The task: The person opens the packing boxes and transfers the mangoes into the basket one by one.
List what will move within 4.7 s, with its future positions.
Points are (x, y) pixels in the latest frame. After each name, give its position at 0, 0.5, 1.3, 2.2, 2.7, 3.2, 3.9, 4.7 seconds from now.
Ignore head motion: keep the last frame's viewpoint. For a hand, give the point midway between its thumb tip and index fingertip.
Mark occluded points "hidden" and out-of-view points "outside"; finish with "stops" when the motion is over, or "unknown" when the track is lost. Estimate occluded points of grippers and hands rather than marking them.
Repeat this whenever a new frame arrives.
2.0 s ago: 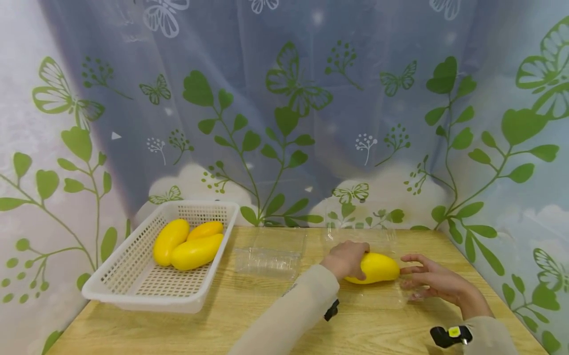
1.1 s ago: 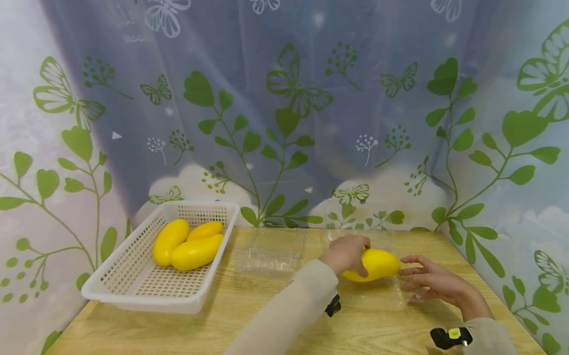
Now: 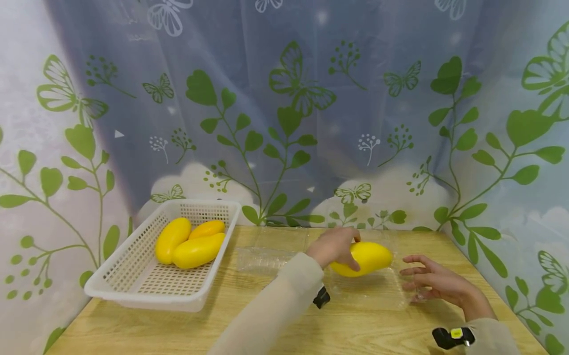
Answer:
large yellow mango: (362, 259) (359, 259) (353, 265) (344, 269) (337, 268) (333, 260) (320, 253) (307, 247)
left hand: (357, 252) (354, 253) (347, 256) (337, 256) (330, 254) (326, 249) (313, 243) (300, 238)

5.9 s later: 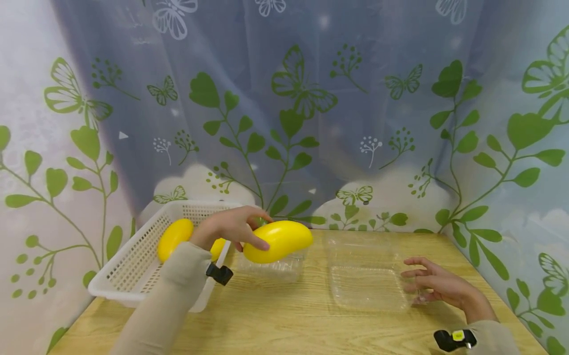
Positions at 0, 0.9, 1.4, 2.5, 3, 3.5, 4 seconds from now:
large yellow mango: (277, 241) (253, 242) (237, 240) (209, 244) (199, 246) (190, 247) (179, 250)
left hand: (272, 232) (249, 236) (234, 233) (209, 234) (199, 236) (189, 236) (178, 240)

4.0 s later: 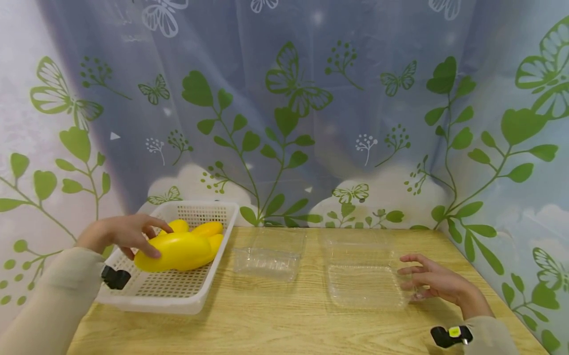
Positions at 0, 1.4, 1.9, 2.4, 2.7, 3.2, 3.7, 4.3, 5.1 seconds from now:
large yellow mango: (173, 251) (161, 264) (162, 269) (166, 273) (168, 275) stops
left hand: (173, 241) (163, 250) (163, 255) (168, 257) (170, 260) (170, 263) (172, 262) (177, 257) (189, 251)

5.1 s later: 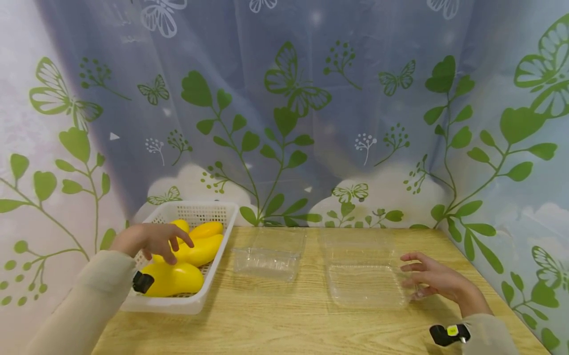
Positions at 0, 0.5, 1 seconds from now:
left hand: (189, 251) (194, 250) (201, 249)

